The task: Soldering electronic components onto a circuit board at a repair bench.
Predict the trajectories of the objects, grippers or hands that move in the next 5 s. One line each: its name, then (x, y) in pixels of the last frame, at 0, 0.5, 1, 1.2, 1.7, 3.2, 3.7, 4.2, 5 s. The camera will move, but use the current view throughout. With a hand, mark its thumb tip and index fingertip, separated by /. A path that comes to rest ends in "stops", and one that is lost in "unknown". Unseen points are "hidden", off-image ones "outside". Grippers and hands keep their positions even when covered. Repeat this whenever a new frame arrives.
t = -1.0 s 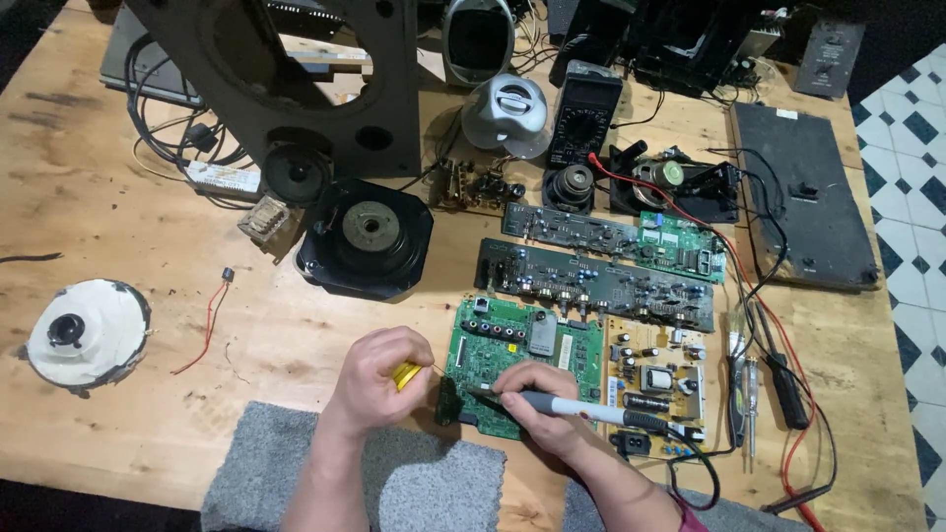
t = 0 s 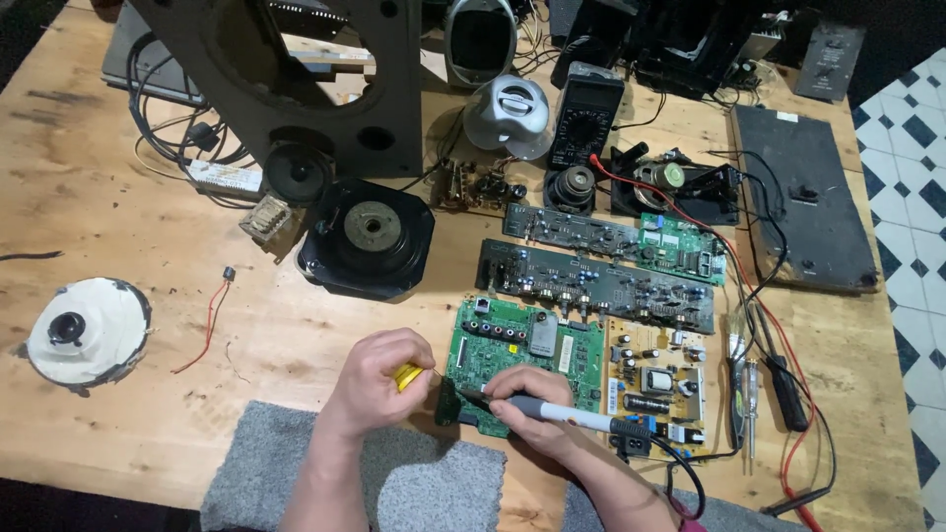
right hand: (492, 402)/(491, 401) (493, 401)/(492, 402) (493, 402)/(492, 401) (490, 405)/(491, 403) (489, 408)/(489, 404) (507, 389)/(507, 394) stops

